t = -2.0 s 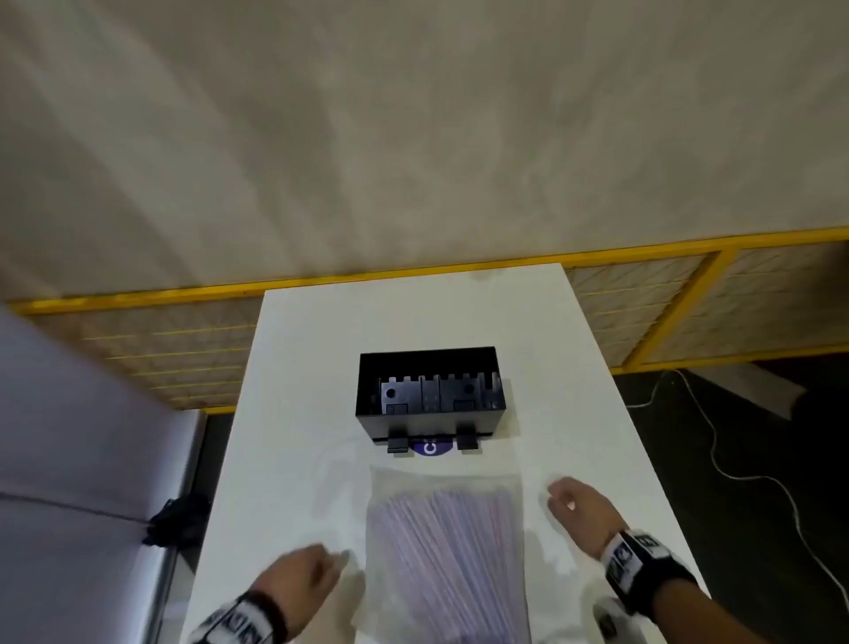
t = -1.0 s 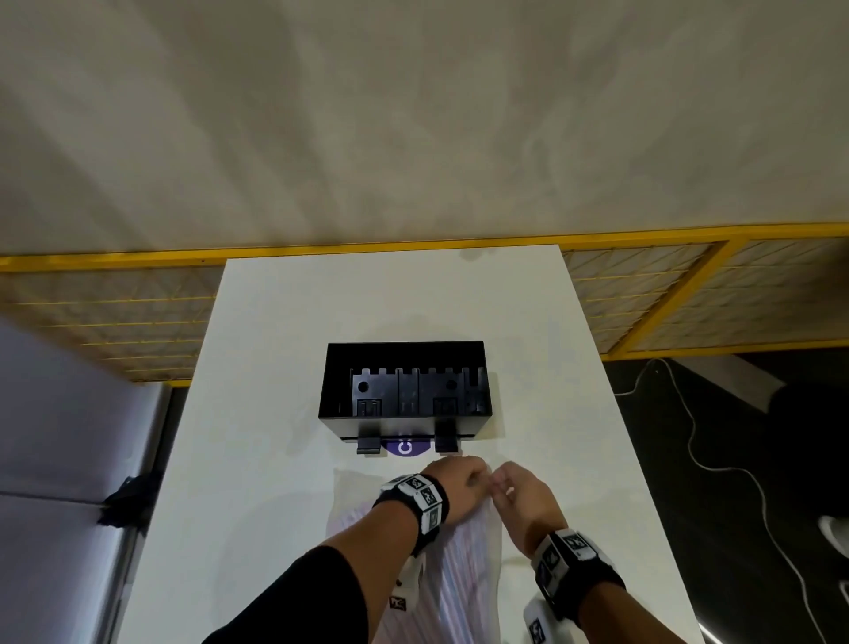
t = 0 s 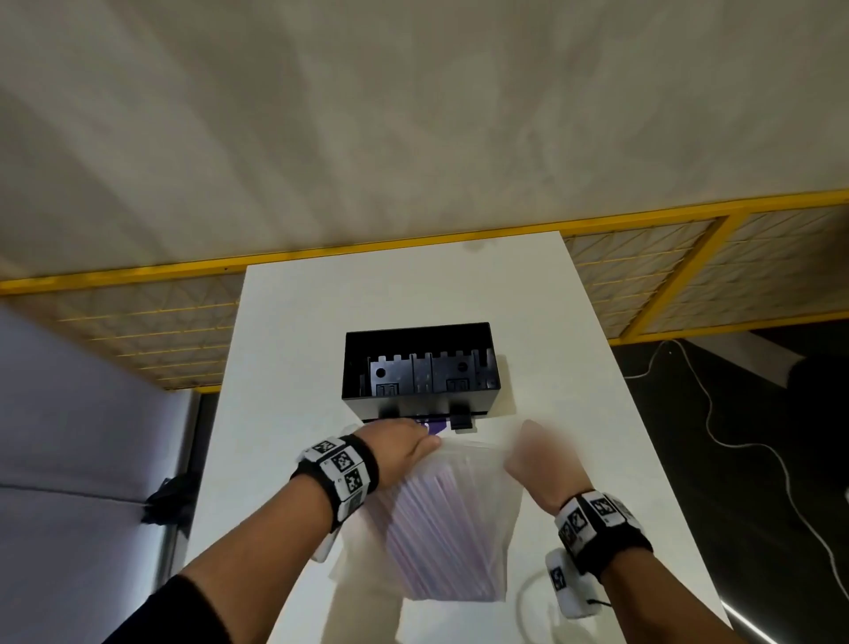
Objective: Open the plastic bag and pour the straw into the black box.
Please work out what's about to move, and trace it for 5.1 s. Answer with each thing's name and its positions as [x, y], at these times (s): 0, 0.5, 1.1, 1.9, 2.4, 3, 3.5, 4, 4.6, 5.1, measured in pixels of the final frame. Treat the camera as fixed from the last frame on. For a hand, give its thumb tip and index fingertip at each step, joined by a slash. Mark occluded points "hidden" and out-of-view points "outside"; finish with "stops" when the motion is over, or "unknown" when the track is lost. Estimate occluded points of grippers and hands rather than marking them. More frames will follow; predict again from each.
clear plastic bag: [438, 520] [441, 490] [438, 493] [443, 492] [445, 499] [441, 488] [430, 494] [422, 486] [425, 472] [423, 479]
bundle of pink and blue straws: [440, 534] [434, 508] [419, 490] [438, 493] [443, 497] [444, 507] [428, 508] [418, 497] [454, 504] [443, 487]
left hand: [440, 436]/[419, 456] [360, 430]/[340, 467] [355, 485]/[367, 433] [418, 463]/[411, 468] [419, 428]/[440, 448] [411, 418]/[443, 442] [377, 448]/[377, 458] [365, 475]/[388, 478] [406, 473]/[445, 461] [404, 515]/[419, 479]
right hand: [516, 459]/[524, 460] [539, 457]/[547, 457] [509, 472]/[495, 476] [477, 477]/[485, 462] [449, 527]/[466, 435] [442, 530]/[454, 428] [458, 482]/[470, 469] [448, 496]/[455, 472] [437, 547]/[457, 442] [455, 504]/[474, 480]

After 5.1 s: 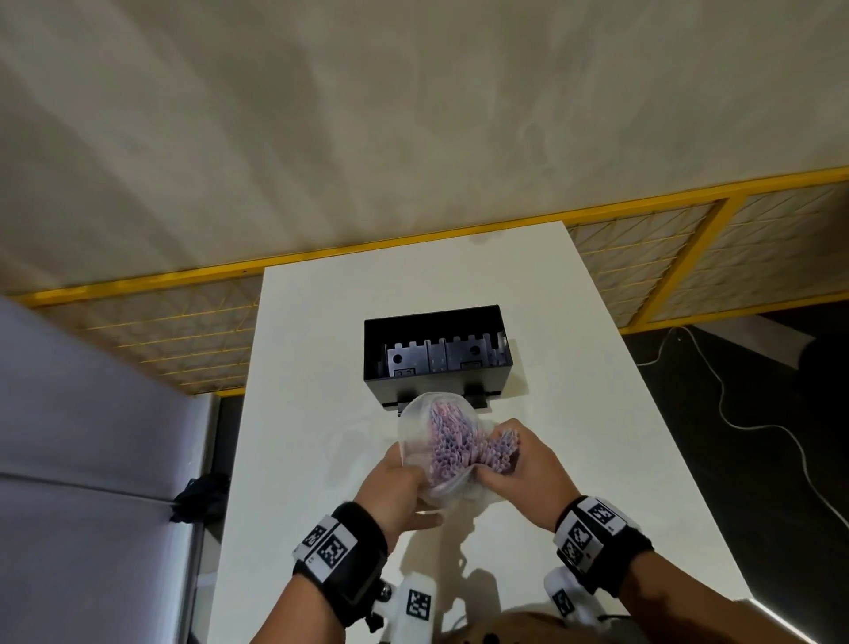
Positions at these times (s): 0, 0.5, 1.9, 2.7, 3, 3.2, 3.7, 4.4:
clear plastic bag: [444, 449] [450, 453] [458, 460] [472, 487] [467, 480] [454, 471] [453, 393] [452, 387]
bundle of pink and blue straws: [464, 446] [467, 453] [481, 468] [485, 483] [475, 449] [454, 425] [449, 376] [444, 360]
left hand: [428, 481]/[440, 448] [422, 490]/[436, 454] [422, 429]/[442, 444] [488, 534]/[472, 459] [480, 504]/[460, 423] [452, 428]/[456, 415] [435, 334]/[450, 359] [414, 393]/[384, 317]
right hand: [475, 470]/[492, 448] [478, 497]/[483, 453] [464, 511]/[477, 450] [475, 507]/[461, 451] [471, 491]/[459, 452] [463, 436]/[463, 374] [470, 343]/[461, 338] [499, 384]/[484, 321]

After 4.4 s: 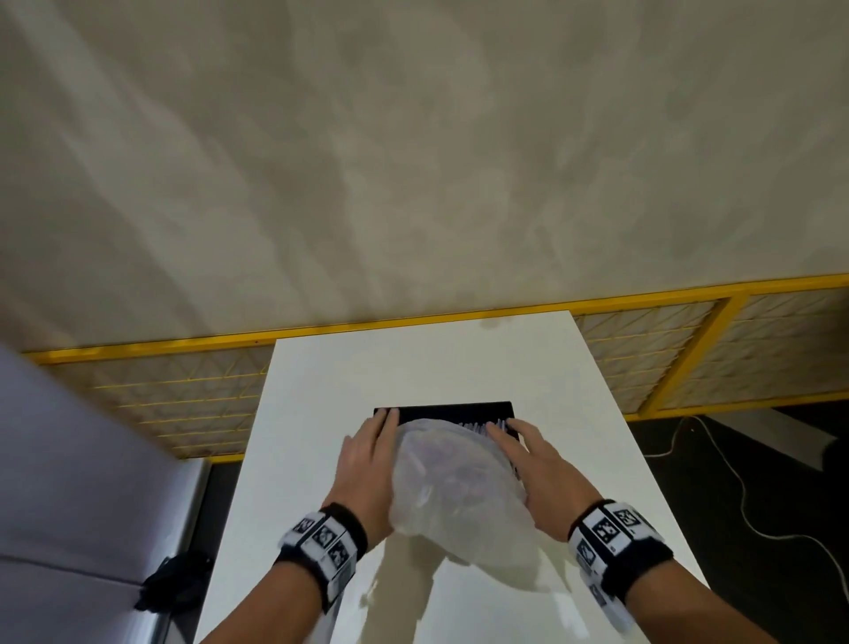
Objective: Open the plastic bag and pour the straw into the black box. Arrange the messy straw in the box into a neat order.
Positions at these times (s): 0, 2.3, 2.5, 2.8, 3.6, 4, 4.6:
clear plastic bag: [458, 491] [441, 414] [442, 408] [436, 400] [410, 369] [420, 494] [431, 582]
bundle of pink and blue straws: [451, 462] [440, 454] [437, 461] [425, 461] [375, 464] stops
left hand: [417, 494]/[391, 410] [401, 430]/[403, 441] [403, 419]/[408, 426] unknown
right hand: [507, 491]/[493, 420] [470, 421]/[468, 408] [460, 430]/[459, 401] unknown

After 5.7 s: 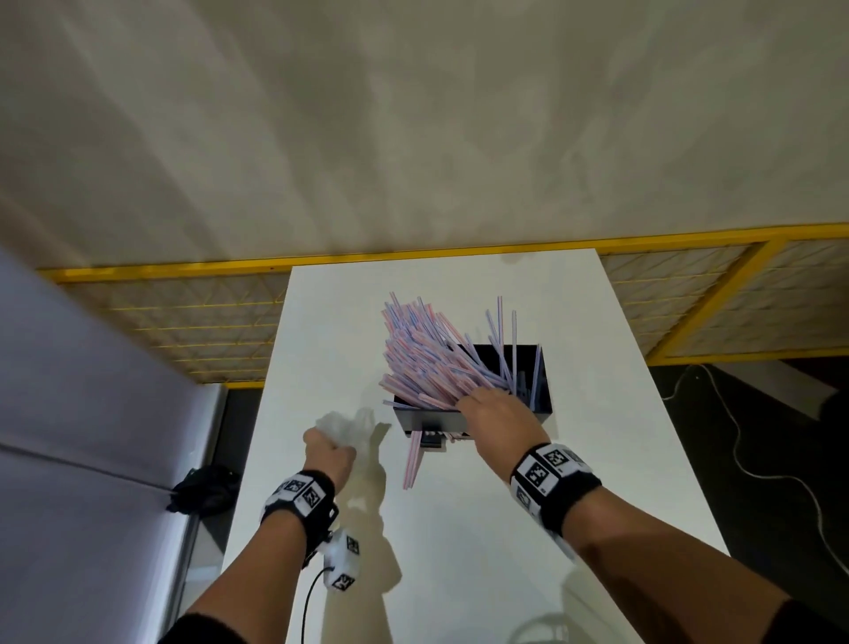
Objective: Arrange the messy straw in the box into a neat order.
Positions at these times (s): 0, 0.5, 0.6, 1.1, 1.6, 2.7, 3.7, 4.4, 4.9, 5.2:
clear plastic bag: [345, 432] [369, 415] stops
bundle of pink and blue straws: [435, 364] [440, 408] [440, 420] [445, 449] [450, 450] [450, 450] [446, 446] [447, 433] [447, 451] [447, 451]
black box: [474, 392] [483, 434] [486, 444] [491, 472] [487, 480] [490, 474] [497, 471] stops
small bunch of a few pink straws: [413, 459] [413, 459] [413, 459] [413, 459] [426, 560] [476, 619] [577, 547] hidden hidden hidden
left hand: [344, 456]/[322, 436] [380, 432]/[355, 427] [383, 427]/[360, 424] [367, 493]/[360, 487] [431, 536]/[420, 534] [401, 597]/[407, 601] [442, 508]/[426, 526] [493, 481]/[488, 485] [450, 507]/[441, 513] [432, 503]/[419, 500]
right hand: [485, 423]/[465, 419] [500, 474]/[476, 472] [500, 482]/[474, 480] [500, 529]/[481, 525] [540, 516]/[537, 520] [533, 516]/[537, 511] [517, 480]/[512, 460] [513, 506]/[505, 479] [504, 514]/[497, 503] [489, 512]/[478, 505]

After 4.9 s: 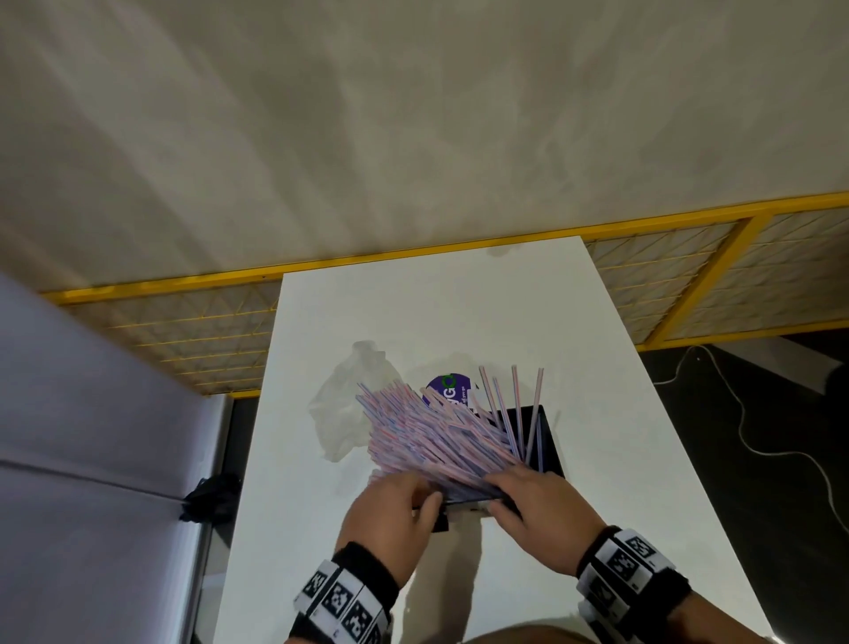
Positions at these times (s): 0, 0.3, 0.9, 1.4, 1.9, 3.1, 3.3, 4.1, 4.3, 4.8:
left hand: [437, 493]/[429, 500] [418, 491]/[408, 489] [416, 489]/[408, 473] [401, 488]/[403, 472] [452, 499]/[450, 497] [459, 466]/[455, 465] [437, 481]/[429, 468] [444, 500]/[445, 473] [449, 502]/[450, 483] [439, 486]/[442, 498]
right hand: [490, 498]/[485, 488] [476, 496]/[467, 491] [462, 499]/[465, 504] [458, 504]/[447, 481] [461, 507]/[457, 490] [471, 487]/[479, 490] [487, 480]/[493, 474] [469, 509]/[480, 491] [472, 511]/[486, 500] [476, 520]/[490, 507]

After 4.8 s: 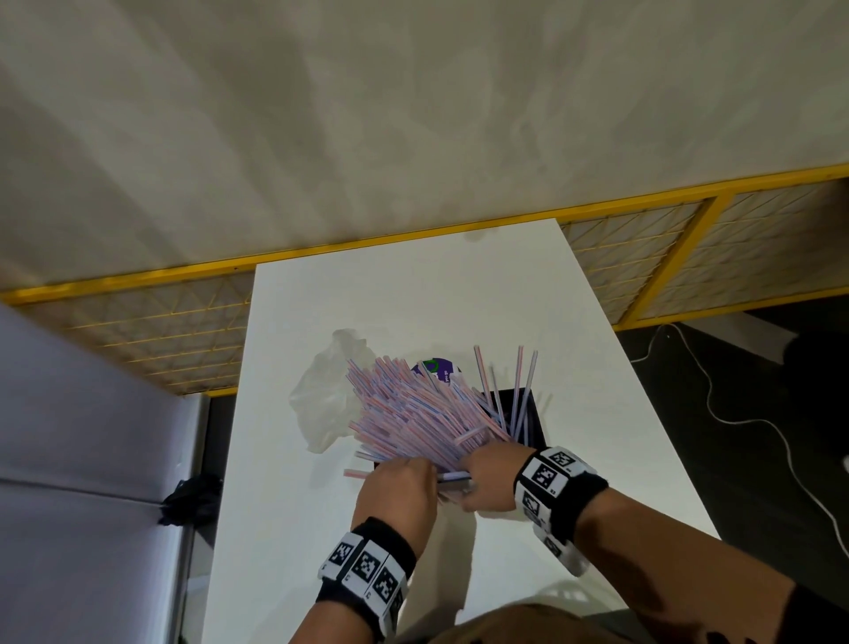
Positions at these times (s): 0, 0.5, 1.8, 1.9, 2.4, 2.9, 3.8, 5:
bundle of pink and blue straws: [418, 414] [415, 423] [412, 420] [411, 420] [416, 427] [415, 429] [411, 430] [405, 431]
left hand: [426, 467]/[429, 479] [434, 471]/[428, 493] [444, 459]/[436, 479] [440, 460]/[435, 472] [443, 482]/[442, 476] [443, 478]/[439, 492] [450, 480]/[443, 502] [381, 492]/[373, 489]
right hand: [464, 498]/[477, 485] [463, 498]/[478, 484] [443, 501]/[456, 466] [445, 499]/[458, 460] [462, 511]/[482, 489] [467, 522]/[484, 494] [456, 506]/[465, 471] [412, 484]/[416, 466]

